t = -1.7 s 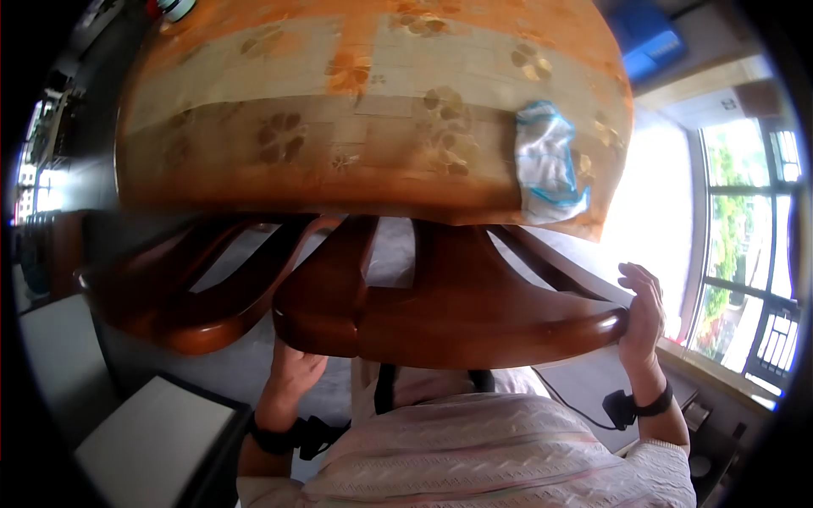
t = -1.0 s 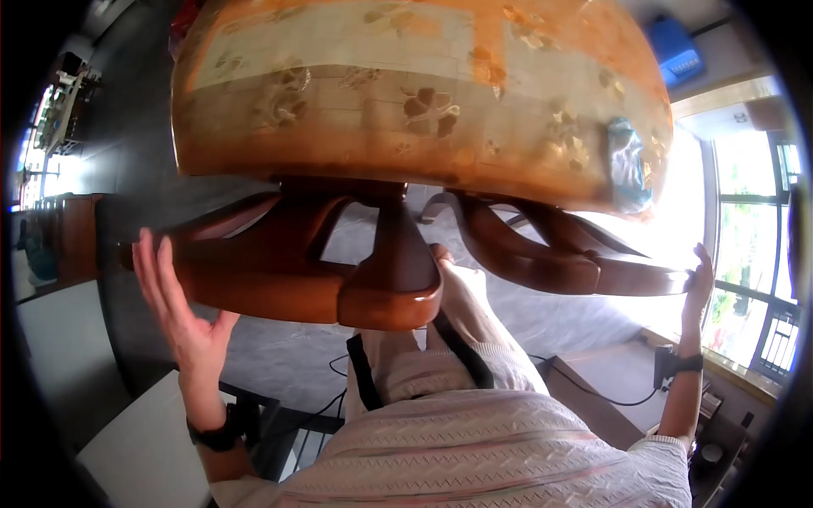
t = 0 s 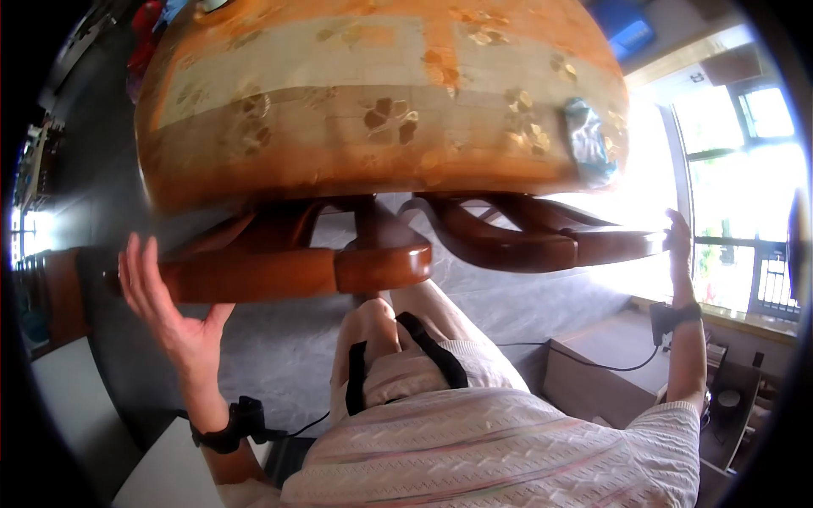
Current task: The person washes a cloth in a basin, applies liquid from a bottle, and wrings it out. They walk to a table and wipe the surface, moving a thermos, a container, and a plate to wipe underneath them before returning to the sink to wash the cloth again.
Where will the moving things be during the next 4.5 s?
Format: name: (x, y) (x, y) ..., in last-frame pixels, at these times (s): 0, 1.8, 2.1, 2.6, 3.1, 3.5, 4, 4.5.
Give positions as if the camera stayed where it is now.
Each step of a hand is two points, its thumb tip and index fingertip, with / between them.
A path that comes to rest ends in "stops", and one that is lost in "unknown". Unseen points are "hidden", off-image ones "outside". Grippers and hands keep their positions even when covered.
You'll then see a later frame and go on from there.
white cloth with blue trim: (588, 142) (588, 142) (588, 142) (570, 141) (449, 138) (362, 135) (360, 127) (360, 127)
dark wooden dining chair: (540, 236) (531, 250) stops
left hand: (231, 280)/(150, 235) (674, 247)/(681, 222) (625, 220)/(614, 192) (79, 112)/(102, 81) (71, 140)/(85, 110) (53, 226)/(60, 204) (37, 178)/(42, 168) (136, 101)/(155, 74)
right hand: (673, 221)/(665, 209) outside (574, 124)/(564, 97) (559, 116)/(566, 105) (436, 106)/(432, 91) (348, 111)/(352, 80) (528, 72)/(524, 48) (293, 249)/(339, 179)

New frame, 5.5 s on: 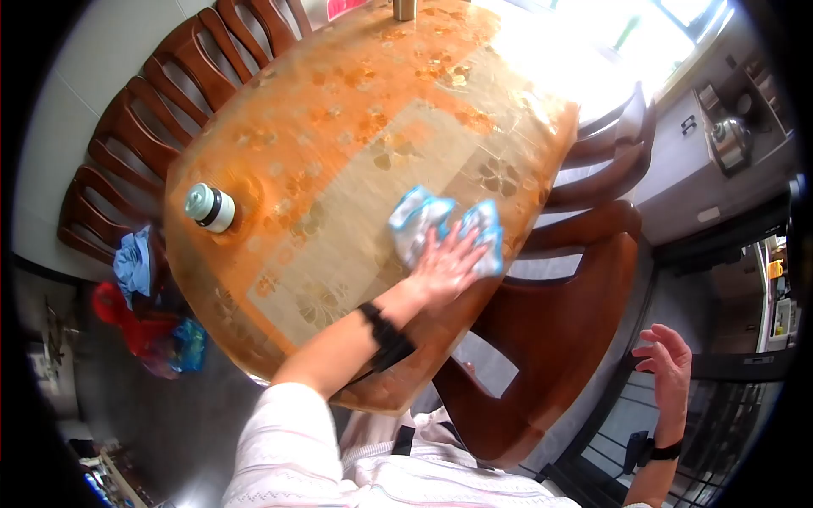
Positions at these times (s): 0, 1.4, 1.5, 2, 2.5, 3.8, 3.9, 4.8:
white cloth with blue trim: (442, 231) (360, 389) (369, 402) (472, 377) (665, 248) (760, 300) (763, 302) (777, 247)
left hand: (473, 272)/(482, 243) (389, 412)/(389, 391) (391, 426)/(394, 410) (475, 372)/(477, 367) (673, 243)/(669, 247) (761, 298)/(759, 302) (764, 299)/(762, 303) (776, 236)/(776, 234)
right hand: (658, 340)/(655, 324) (689, 367)/(682, 358) (700, 373)/(695, 365) (705, 320)/(699, 314) (734, 317)/(730, 314) (759, 305)/(757, 303) (762, 305)/(761, 304) (780, 250)/(779, 250)

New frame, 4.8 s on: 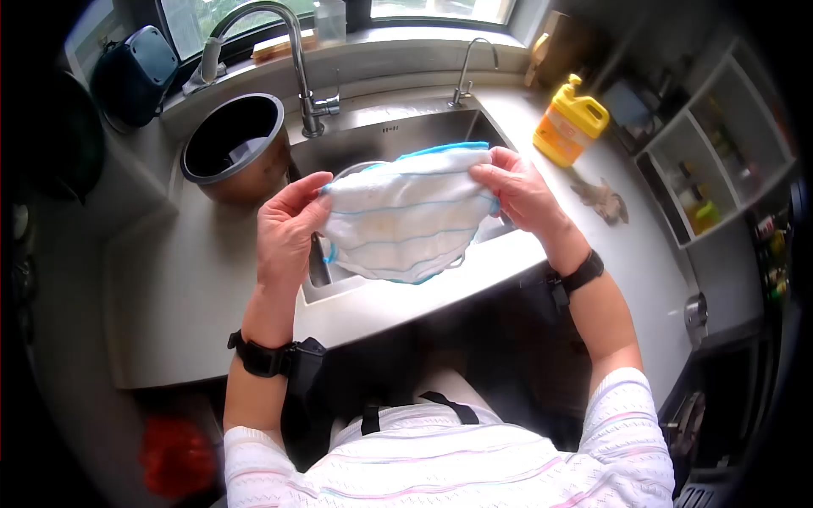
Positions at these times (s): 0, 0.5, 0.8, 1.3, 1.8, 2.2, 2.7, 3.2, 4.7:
white cloth with blue trim: (406, 213) (371, 202) (378, 221) (376, 222) (362, 221) (376, 226) (367, 208) (354, 204) (370, 219)
left hand: (329, 193)/(329, 170) (341, 202)/(330, 195) (358, 217)/(352, 217) (356, 195)/(365, 201) (342, 207)/(351, 209) (353, 199)/(363, 205) (356, 208)/(330, 190) (341, 191)/(360, 197) (351, 194)/(339, 206)
right hand: (474, 164)/(478, 166) (383, 174)/(380, 161) (385, 201)/(384, 197) (350, 191)/(356, 198) (342, 195)/(348, 201) (350, 199)/(354, 206) (378, 187)/(382, 179) (343, 194)/(348, 197) (385, 211)/(382, 203)

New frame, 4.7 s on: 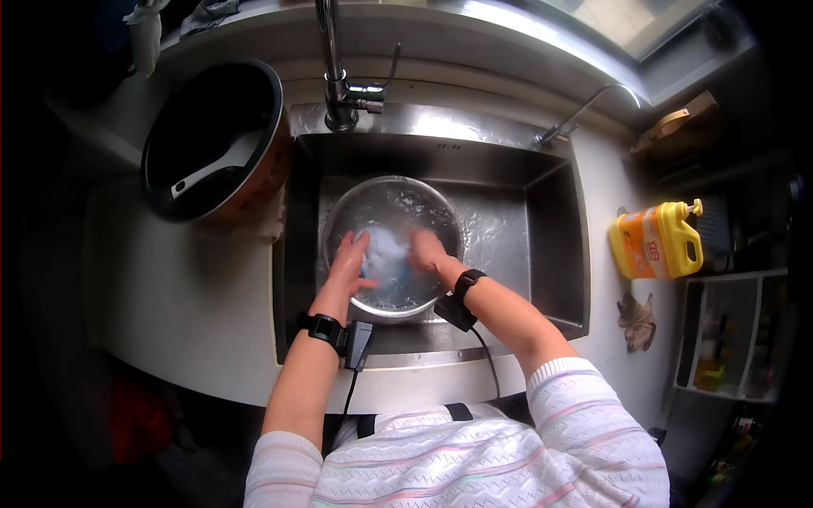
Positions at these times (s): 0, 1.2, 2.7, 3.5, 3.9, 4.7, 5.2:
white cloth with blue trim: (385, 258) (384, 247) (414, 253) (429, 262) (424, 268) (421, 256) (340, 412)
left hand: (370, 231)/(353, 229) (362, 235)/(361, 229) (430, 257)/(433, 255) (418, 240)/(444, 259) (437, 264)/(436, 261) (417, 250)/(388, 240) (322, 391)/(349, 376)
right hand: (406, 250)/(407, 234) (405, 241)/(411, 233) (395, 222)/(400, 229) (435, 226)/(406, 220) (398, 216)/(405, 228) (439, 246)/(435, 245) (336, 417)/(329, 404)

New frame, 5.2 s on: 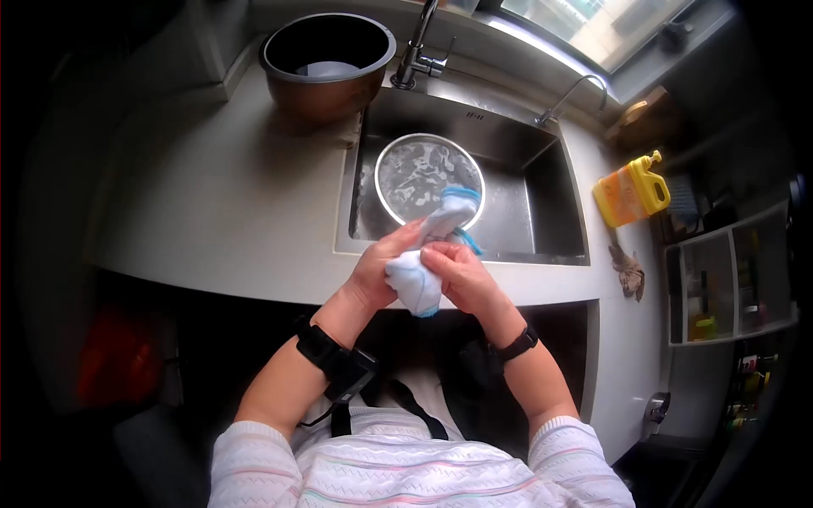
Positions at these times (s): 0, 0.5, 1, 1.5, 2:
white cloth with blue trim: (426, 254) (322, 404) (346, 484) (171, 487) (99, 451)
left hand: (415, 224)/(438, 215) (303, 401)/(321, 383) (335, 479)/(329, 468) (166, 487)/(162, 475) (109, 463)/(105, 456)
right hand: (428, 248)/(410, 254) (336, 403)/(336, 386) (292, 485)/(300, 483) (156, 472)/(160, 472) (86, 439)/(83, 434)

